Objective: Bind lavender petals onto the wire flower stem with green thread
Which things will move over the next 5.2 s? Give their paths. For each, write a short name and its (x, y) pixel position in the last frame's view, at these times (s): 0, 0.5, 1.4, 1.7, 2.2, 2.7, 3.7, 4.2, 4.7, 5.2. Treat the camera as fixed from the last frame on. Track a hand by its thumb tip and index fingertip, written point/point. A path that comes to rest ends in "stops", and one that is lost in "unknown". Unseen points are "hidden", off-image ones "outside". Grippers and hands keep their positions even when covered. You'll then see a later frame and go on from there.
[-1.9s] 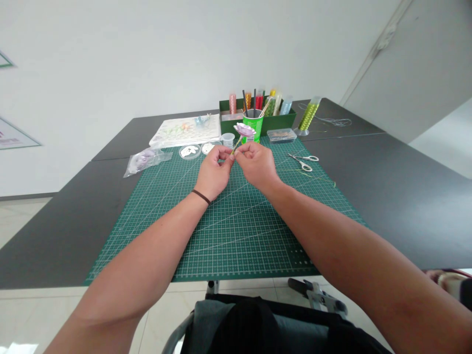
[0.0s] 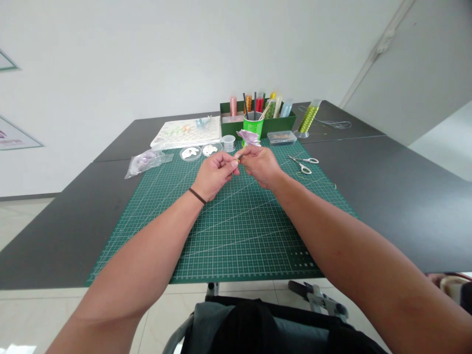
lavender flower on wire stem: (248, 141) (232, 132) (241, 136) (239, 134) (232, 133) (235, 133) (242, 136) (240, 136) (247, 139) (245, 139)
left hand: (243, 162)/(233, 166) (228, 154)/(230, 152) (227, 152)/(230, 155) (228, 154)/(230, 154) (230, 155)/(229, 154) (229, 154)/(230, 153) (230, 155)/(233, 159) stops

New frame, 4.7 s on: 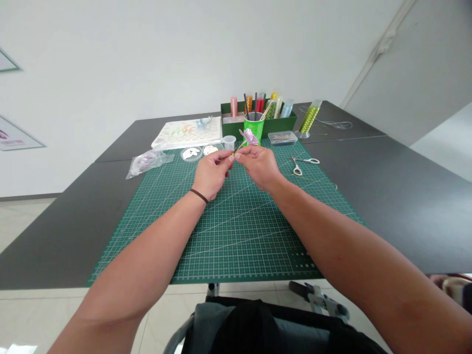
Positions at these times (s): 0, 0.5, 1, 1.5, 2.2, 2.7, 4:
lavender flower on wire stem: (248, 140) (246, 139) (246, 139) (243, 136) (242, 137) (248, 140) (239, 135)

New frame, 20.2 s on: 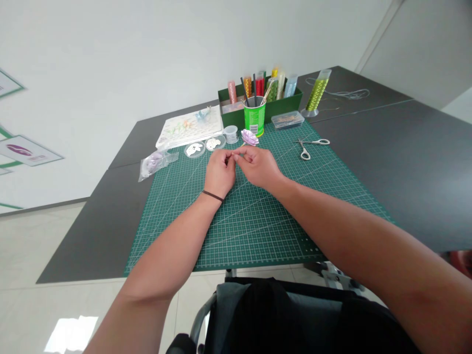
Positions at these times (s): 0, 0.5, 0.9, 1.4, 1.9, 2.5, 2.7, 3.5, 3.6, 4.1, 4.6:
lavender flower on wire stem: (248, 140) (230, 135) (251, 158) (223, 135) (203, 124) (203, 121) (216, 124) (195, 121) (193, 121) (187, 119) (221, 124)
thin green thread: (235, 154) (236, 154) (252, 132) (255, 139) (261, 136) (254, 162) (254, 162) (247, 143) (254, 140) (279, 135) hidden
left hand: (233, 155)/(237, 158) (218, 151)/(222, 154) (232, 164)/(233, 168) (226, 147)/(219, 154) (214, 137)/(210, 145) (213, 135)/(211, 142) (225, 139)/(220, 147) (209, 133)/(207, 141) (207, 133)/(206, 140) (201, 131)/(200, 137) (227, 140)/(224, 146)
right hand: (234, 156)/(230, 158) (239, 155)/(237, 157) (254, 130)/(252, 134) (257, 136)/(258, 141) (267, 133)/(266, 137) (282, 124)/(278, 104) (242, 142)/(237, 129) (250, 145)/(247, 148) (257, 140)/(254, 144) (286, 137)/(278, 134) (228, 158)/(228, 139)

